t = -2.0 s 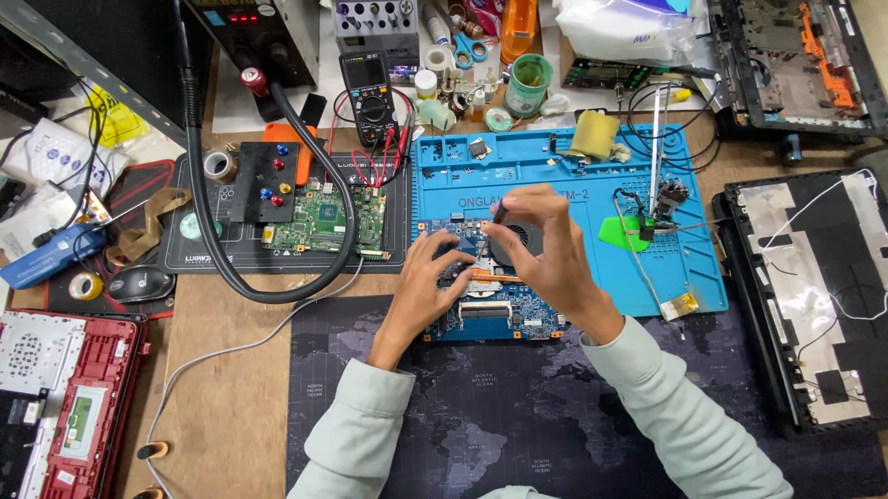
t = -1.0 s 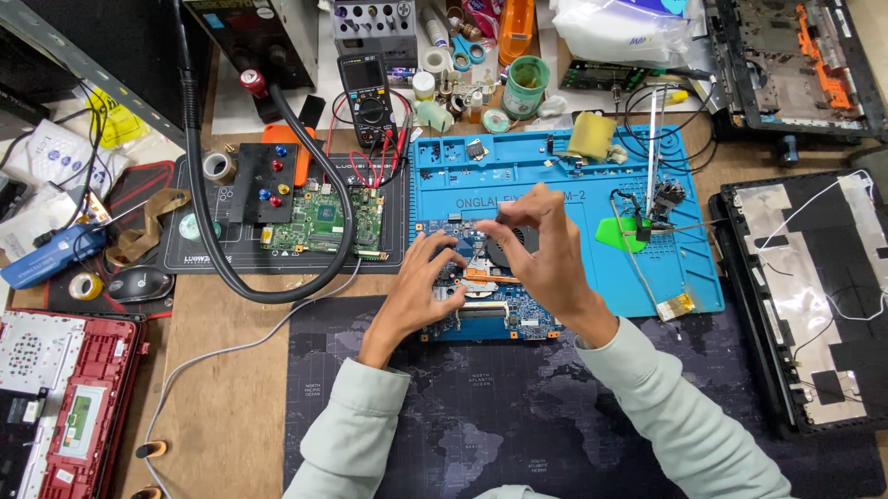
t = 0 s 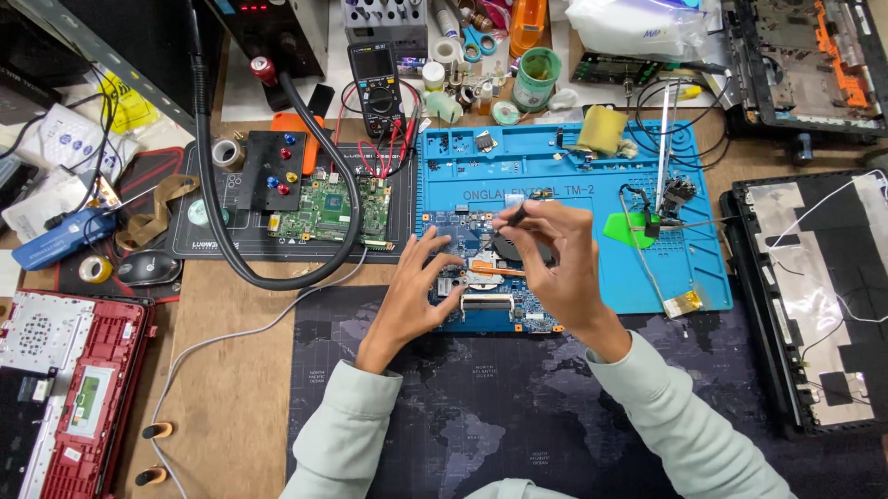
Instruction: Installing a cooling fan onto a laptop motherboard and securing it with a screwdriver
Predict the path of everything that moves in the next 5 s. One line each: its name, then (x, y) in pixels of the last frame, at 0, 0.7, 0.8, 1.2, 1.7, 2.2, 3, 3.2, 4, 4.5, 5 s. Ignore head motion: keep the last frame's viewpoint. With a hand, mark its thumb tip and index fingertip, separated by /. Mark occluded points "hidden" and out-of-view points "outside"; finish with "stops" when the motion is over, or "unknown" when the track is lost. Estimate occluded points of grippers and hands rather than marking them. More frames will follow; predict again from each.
small dark precision screwdriver: (508, 222) (486, 253) (486, 253) (483, 256) (467, 258) (468, 265) (469, 264) (475, 262) (476, 262) (550, 257) (544, 256)
left hand: (463, 290)/(466, 265) (461, 285)/(464, 275) (461, 285)/(464, 275) (460, 284)/(464, 275) (461, 284)/(463, 276) (462, 285)/(457, 275) (461, 286)/(464, 274) (461, 284)/(462, 275) (464, 285)/(464, 272) (504, 284)/(502, 275) (504, 280)/(502, 277)
right hand: (508, 230)/(528, 198) (489, 260)/(505, 232) (490, 260)/(504, 231) (488, 264)/(499, 239) (470, 263)/(475, 243) (464, 269)/(476, 254) (473, 260)/(479, 250) (473, 268)/(490, 257) (480, 269)/(492, 246) (545, 264)/(572, 244) (542, 264)/(565, 245)

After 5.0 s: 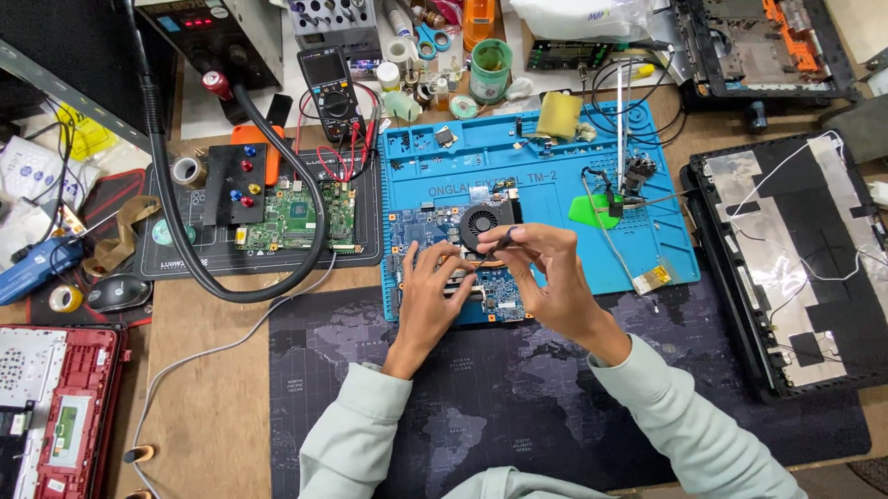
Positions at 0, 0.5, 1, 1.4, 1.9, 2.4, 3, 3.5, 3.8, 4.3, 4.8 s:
small dark precision screwdriver: (497, 245) (489, 254) (480, 251) (479, 252) (481, 249) (486, 252) (485, 249) (480, 252) (477, 252) (474, 243) (469, 205)
left hand: (473, 273)/(470, 271) (466, 276)/(470, 271) (453, 275)/(469, 270) (454, 276)/(469, 271) (452, 276)/(471, 271) (452, 274)/(470, 269) (451, 274)/(471, 268) (451, 273)/(470, 269) (450, 272)/(471, 268) (448, 273)/(466, 267) (448, 251)/(450, 244)
right hand: (497, 253)/(515, 232) (484, 257)/(502, 242) (476, 259)/(478, 248) (482, 259)/(488, 252) (482, 252)/(487, 244) (481, 258)/(499, 247) (480, 257)/(501, 247) (481, 256)/(495, 246) (477, 261)/(484, 251) (485, 247)/(492, 226) (471, 213)/(480, 189)

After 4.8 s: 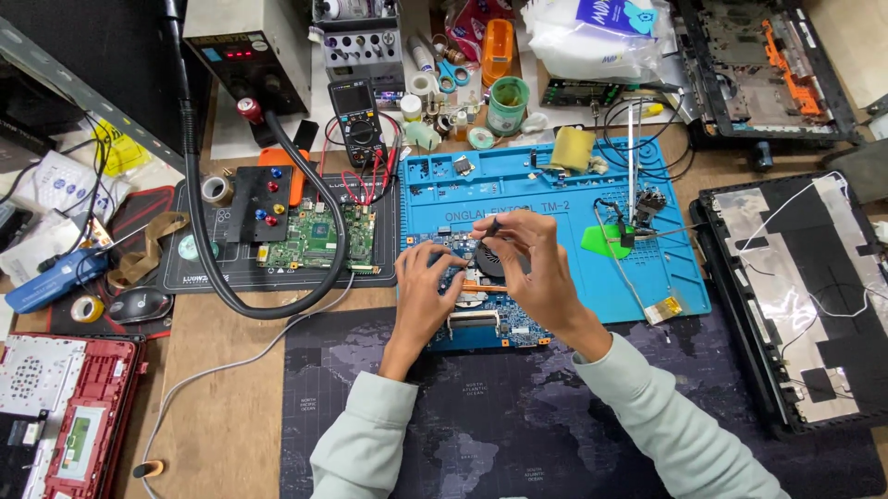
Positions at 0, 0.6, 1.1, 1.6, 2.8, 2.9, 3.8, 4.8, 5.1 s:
small dark precision screwdriver: (490, 231) (474, 233) (465, 234) (466, 239) (476, 259) (470, 268) (459, 282) (460, 274) (462, 270)
left hand: (462, 274)/(464, 268) (463, 274)/(464, 268) (462, 274)/(462, 268) (463, 275)/(463, 268) (437, 297)/(445, 288) (445, 305)/(448, 296) stops
right hand: (491, 239)/(502, 216) (474, 237)/(486, 217) (466, 235)/(469, 222) (465, 239)/(476, 223) (482, 262)/(495, 239) (476, 273)/(488, 249) (466, 287)/(468, 271) (453, 282)/(467, 263) (456, 278)/(471, 265)

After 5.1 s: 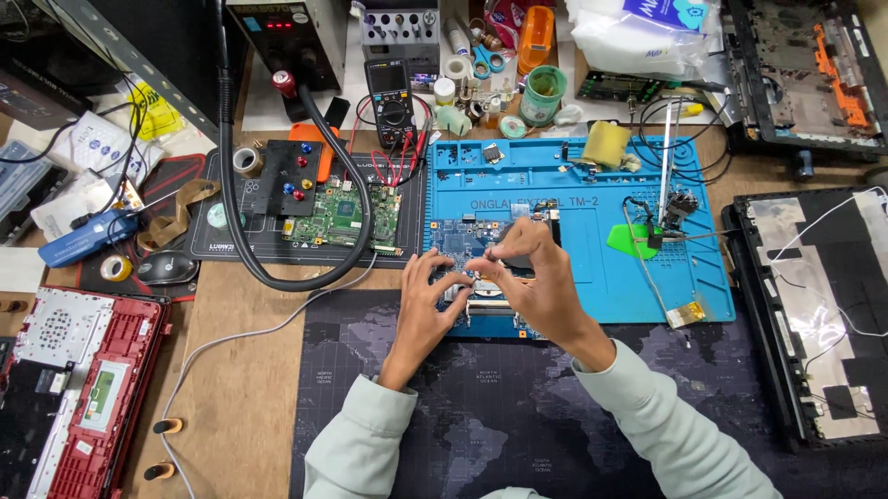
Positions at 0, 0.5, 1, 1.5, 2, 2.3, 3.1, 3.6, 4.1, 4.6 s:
small dark precision screwdriver: (488, 256) (481, 256) (473, 260) (465, 257) (469, 262) (471, 265) (467, 266) (468, 263) (488, 202) (489, 81)
left hand: (470, 291)/(471, 286) (469, 289)/(469, 285) (470, 290)/(470, 285) (470, 288)/(469, 284) (472, 292)/(471, 287) (471, 291)/(469, 287) (468, 290)/(468, 287) (469, 289)/(466, 284) (448, 234)/(453, 220) (405, 121)/(412, 114)
right hand: (481, 264)/(498, 252) (478, 267)/(483, 255) (472, 265)/(474, 257) (469, 269)/(468, 257) (478, 269)/(477, 260) (475, 269)/(482, 258) (473, 275)/(471, 265) (470, 272)/(473, 258) (489, 210)/(481, 167) (487, 69)/(489, 39)

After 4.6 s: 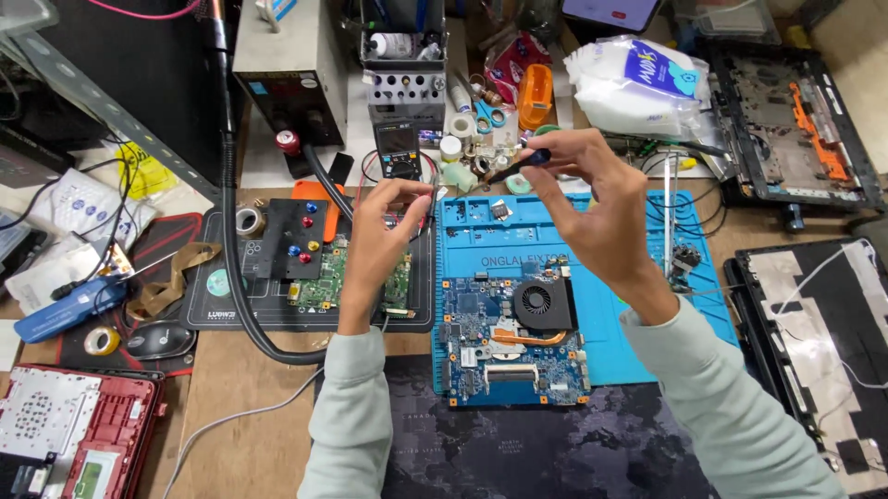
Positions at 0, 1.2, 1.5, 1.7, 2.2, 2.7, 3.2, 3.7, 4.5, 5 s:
small dark precision screwdriver: (518, 165) (386, 101) (371, 97) stops
blue laptop motherboard with cooling fan: (512, 340) (512, 340) (512, 340) (512, 340) (512, 340) (512, 337) (510, 341) (512, 345) (537, 383) (520, 384)
left hand: (429, 198)/(434, 189) (390, 187)/(399, 181) (399, 190)/(411, 189) (401, 191)/(413, 189) (434, 205)/(435, 197) (516, 285)/(516, 271) (510, 295)/(506, 279) (508, 308)/(509, 289) (541, 424)/(540, 412) (532, 382)/(525, 364)
right hand: (525, 165)/(529, 140) (384, 103)/(372, 93) (365, 96)/(368, 94) (368, 91)/(358, 81) (486, 166)/(475, 157) (571, 299)/(574, 283) (568, 316)/(574, 286) (571, 294)/(561, 267) (576, 347)/(552, 321) (553, 335)/(543, 298)

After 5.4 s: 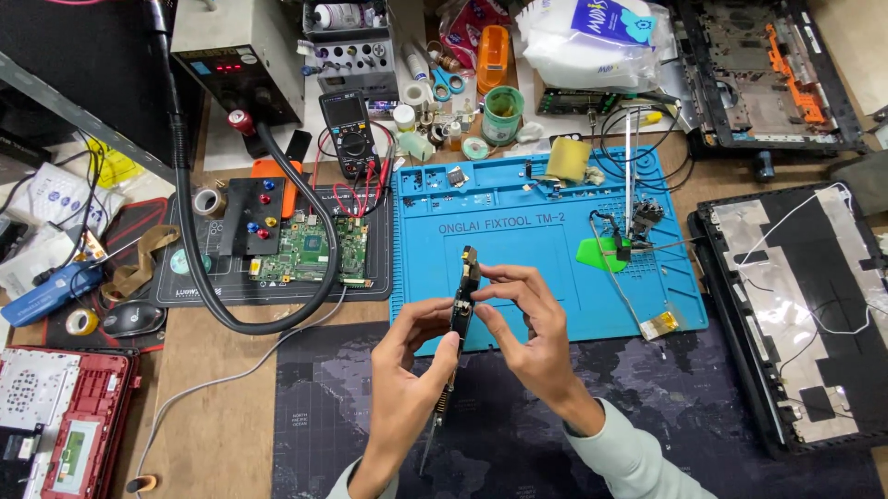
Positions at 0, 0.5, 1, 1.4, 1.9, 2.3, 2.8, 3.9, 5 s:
blue laptop motherboard with cooling fan: (451, 349) (446, 351) (446, 351) (445, 351) (451, 352) (456, 353) (445, 350) (485, 284) (734, 278)
left hand: (454, 334)/(455, 306) (451, 337)/(454, 308) (452, 337)/(455, 308) (449, 336)/(452, 308) (455, 338)/(457, 311) (459, 340)/(465, 311) (447, 335)/(452, 310) (449, 277)/(444, 236) (659, 289)/(656, 275)
right hand: (479, 308)/(473, 295) (475, 314)/(469, 303) (476, 312)/(468, 303) (474, 325)/(464, 298) (477, 336)/(470, 305) (481, 334)/(476, 306) (467, 338)/(463, 306) (495, 384)/(521, 345) (791, 245)/(804, 225)

